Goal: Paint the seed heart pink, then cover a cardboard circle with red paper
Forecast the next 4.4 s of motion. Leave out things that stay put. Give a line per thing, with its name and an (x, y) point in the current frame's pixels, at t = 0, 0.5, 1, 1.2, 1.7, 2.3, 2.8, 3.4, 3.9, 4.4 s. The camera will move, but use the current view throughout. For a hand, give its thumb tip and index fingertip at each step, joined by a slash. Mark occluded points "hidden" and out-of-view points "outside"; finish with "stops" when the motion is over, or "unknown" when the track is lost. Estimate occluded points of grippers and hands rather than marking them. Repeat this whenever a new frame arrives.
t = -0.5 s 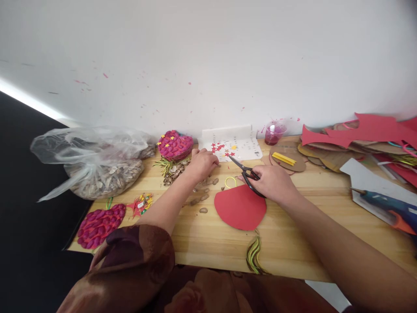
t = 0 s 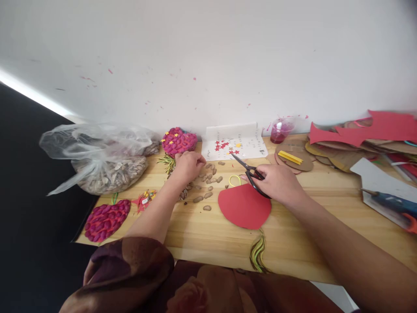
black-handled scissors: (249, 170) (248, 170) (244, 171) (242, 175) (250, 174) (260, 165) (260, 167) (248, 172) (235, 187) (236, 187)
small brown seed shell: hidden hidden (213, 163) (216, 168) (235, 191) (240, 187) (239, 189) (229, 183) (213, 180) (216, 179)
left hand: (202, 163)/(205, 164) (207, 165)/(208, 168) (214, 165)/(212, 167) (216, 169)/(213, 173) (236, 195)/(234, 197) (241, 196)/(236, 189) (236, 193)/(234, 187) (224, 191)/(222, 186) (211, 185)/(208, 181) (214, 184)/(209, 183)
right hand: (244, 175)/(261, 183) (243, 176)/(259, 183) (242, 179)/(257, 184) (239, 183)/(253, 183) (238, 195)/(237, 188) (242, 179)/(244, 181) (241, 182)/(244, 187) (236, 191)/(250, 192) (236, 199)/(248, 200) (235, 197)/(244, 198)

